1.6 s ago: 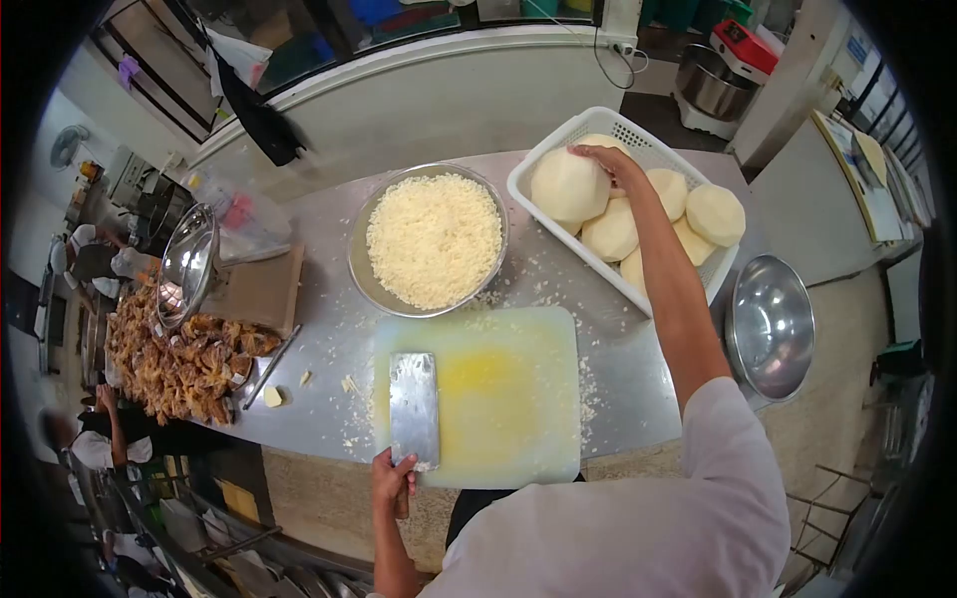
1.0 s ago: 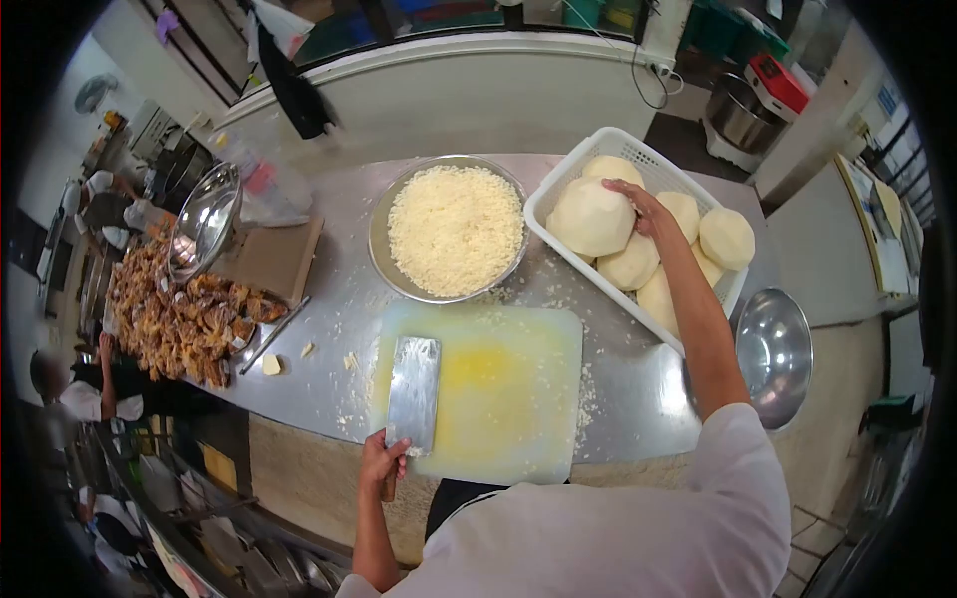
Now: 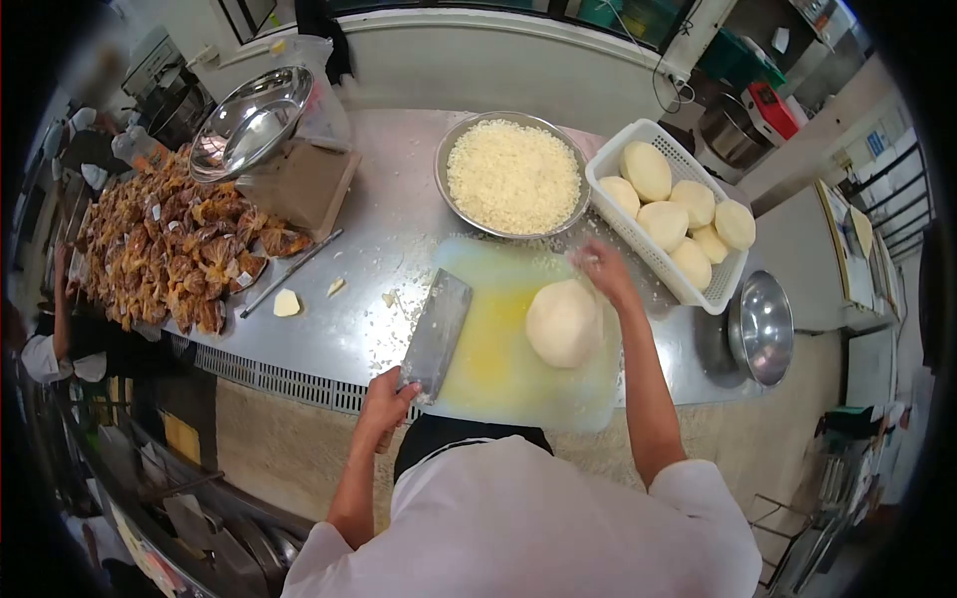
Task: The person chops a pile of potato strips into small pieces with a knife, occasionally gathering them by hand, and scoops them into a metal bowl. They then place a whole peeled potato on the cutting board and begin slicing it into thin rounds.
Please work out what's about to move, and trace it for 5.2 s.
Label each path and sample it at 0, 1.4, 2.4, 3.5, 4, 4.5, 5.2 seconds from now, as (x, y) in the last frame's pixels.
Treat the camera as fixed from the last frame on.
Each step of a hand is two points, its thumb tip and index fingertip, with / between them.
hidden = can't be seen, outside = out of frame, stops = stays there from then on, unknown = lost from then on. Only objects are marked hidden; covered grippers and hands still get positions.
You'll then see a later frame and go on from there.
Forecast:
steel cleaver with wooden handle: (434, 341) (492, 347) (518, 312) (507, 339) (516, 320) (520, 318) (513, 349)
large peeled potato: (564, 323) (539, 351) stops
left hand: (420, 382)/(415, 380) (454, 411)/(452, 394) (486, 375)/(479, 358) (482, 402)/(474, 384) (490, 389)/(483, 370) (492, 389)/(486, 370) (488, 417)/(480, 397)
right hand: (573, 258)/(588, 233) (527, 325)/(527, 318) (528, 328)/(526, 315) (530, 327)/(527, 312) (535, 329)/(529, 315) stops

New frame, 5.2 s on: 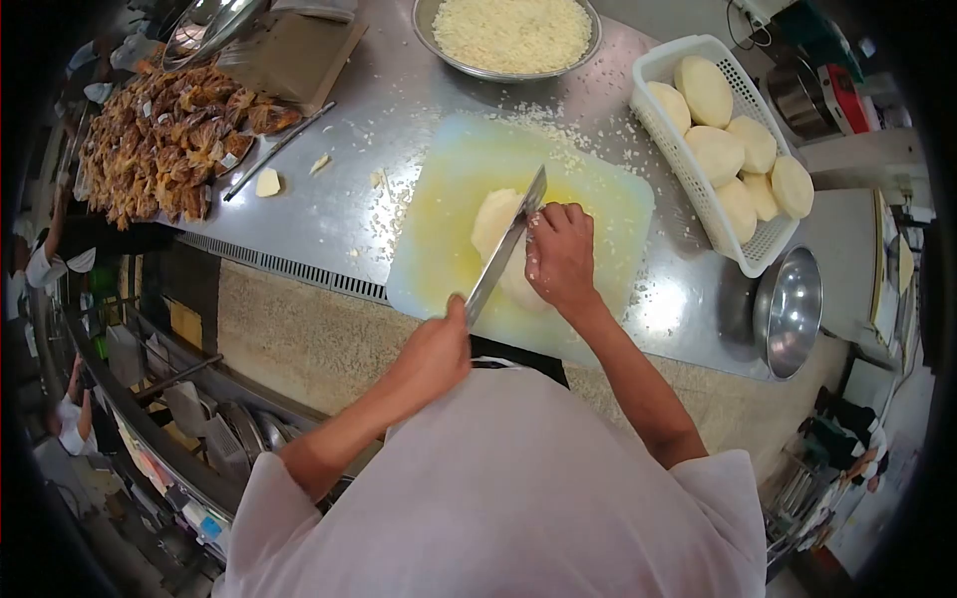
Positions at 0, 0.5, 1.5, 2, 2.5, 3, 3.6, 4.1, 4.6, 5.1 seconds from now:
steel cleaver with wooden handle: (502, 254) (489, 279) (502, 256) (531, 218) (516, 253) (508, 263) (520, 248) (537, 234) (534, 229) (526, 212)
large peeled potato: (541, 266) (540, 268) (541, 266) (543, 264) (545, 265) (542, 263) (543, 265) (550, 266) (561, 281) (585, 314)
left hand: (459, 331)/(454, 305) (446, 356)/(442, 337) (458, 343)/(451, 313) (495, 278)/(490, 258) (474, 338)/(470, 315) (455, 357)/(451, 327) (477, 338)/(468, 314) (496, 303)/(495, 275) (486, 282)/(483, 269) (471, 257)/(472, 243)
right hand: (537, 239)/(533, 217) (537, 238)/(534, 220) (539, 240)/(538, 218) (548, 248)/(545, 230) (542, 245)/(538, 226) (544, 246)/(540, 225) (549, 246)/(546, 226) (551, 247)/(551, 231) (574, 279)/(603, 223) (605, 326)/(628, 285)

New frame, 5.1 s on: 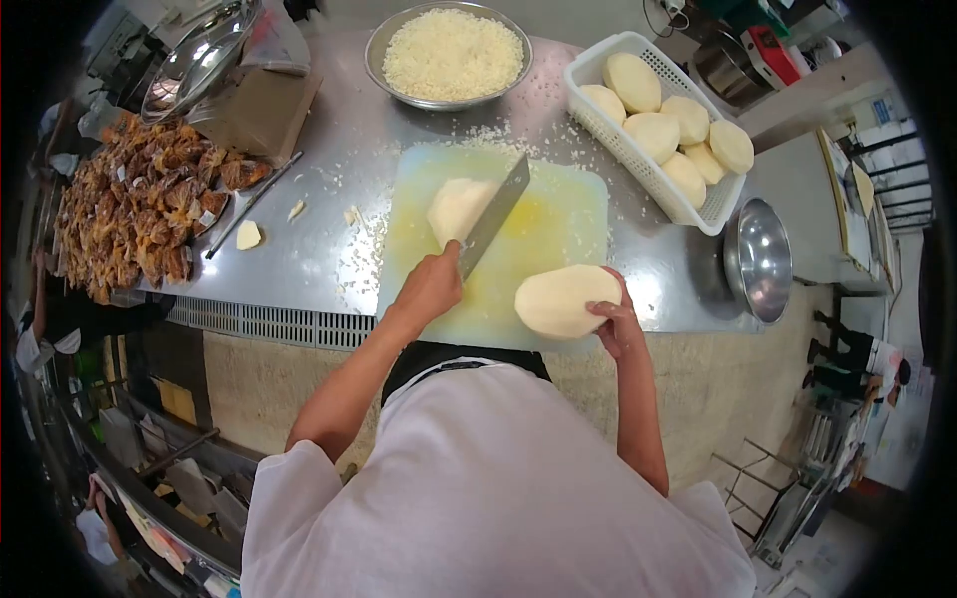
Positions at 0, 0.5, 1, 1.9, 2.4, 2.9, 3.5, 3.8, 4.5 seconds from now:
steel cleaver with wooden handle: (493, 220) (492, 220) (496, 223) (507, 235) (498, 255) (485, 276) (496, 267) (521, 226) (514, 243)
large peeled potato: (567, 300) (539, 257) (534, 257) (524, 267) stops
left hand: (452, 270)/(450, 258) (452, 273)/(450, 255) (459, 288)/(455, 267) (466, 312)/(466, 283) (451, 334)/(449, 309) (435, 357)/(430, 329) (448, 349)/(444, 320) (476, 296)/(477, 267) (462, 322)/(462, 293)
right hand: (588, 305)/(600, 266) (534, 289)/(536, 248) (527, 282)/(535, 227) (527, 241)/(523, 233) (534, 242)/(526, 229) (533, 242)/(528, 233) stops

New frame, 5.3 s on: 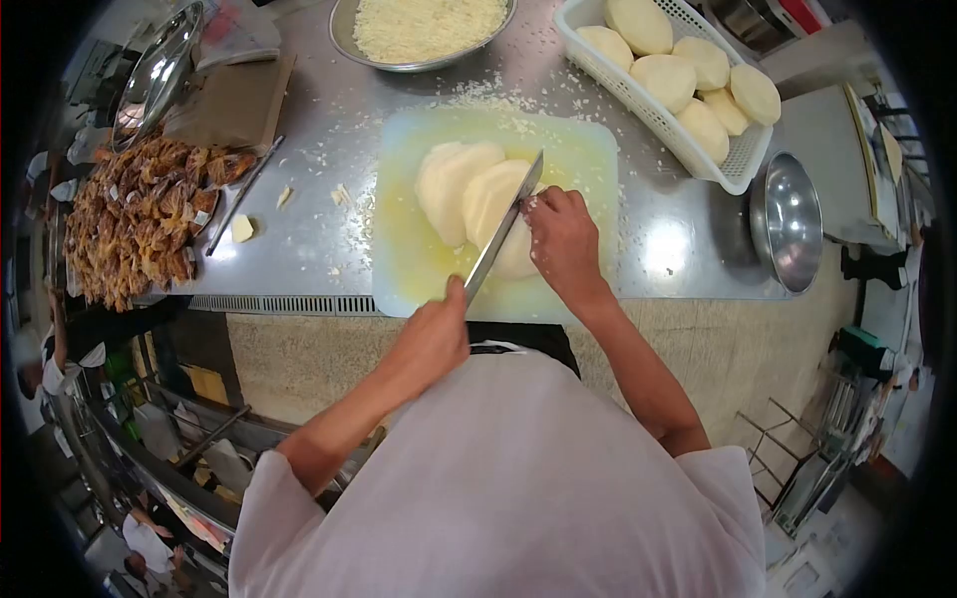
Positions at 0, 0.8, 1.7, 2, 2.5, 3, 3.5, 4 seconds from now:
steel cleaver with wooden handle: (502, 230) (525, 196) (504, 239) (531, 202) (523, 224) (514, 235) (540, 203) (544, 211)
large peeled potato: (525, 241) (532, 238) (531, 241) (535, 239) (539, 240) (538, 242) (541, 242) (548, 241)
left hand: (454, 321)/(452, 288) (483, 268)/(484, 242) (454, 332)/(451, 302) (486, 273)/(486, 248) (478, 309)/(476, 280) (465, 325)/(459, 294) (492, 284)/(492, 254) (504, 297)/(503, 269)
right hand: (538, 213)/(532, 207) (544, 212)/(535, 204) (546, 216)/(539, 207) (546, 216)/(539, 208) (549, 214)/(545, 209) (557, 221)/(548, 208) (560, 223)/(552, 211) (563, 224)/(555, 213)

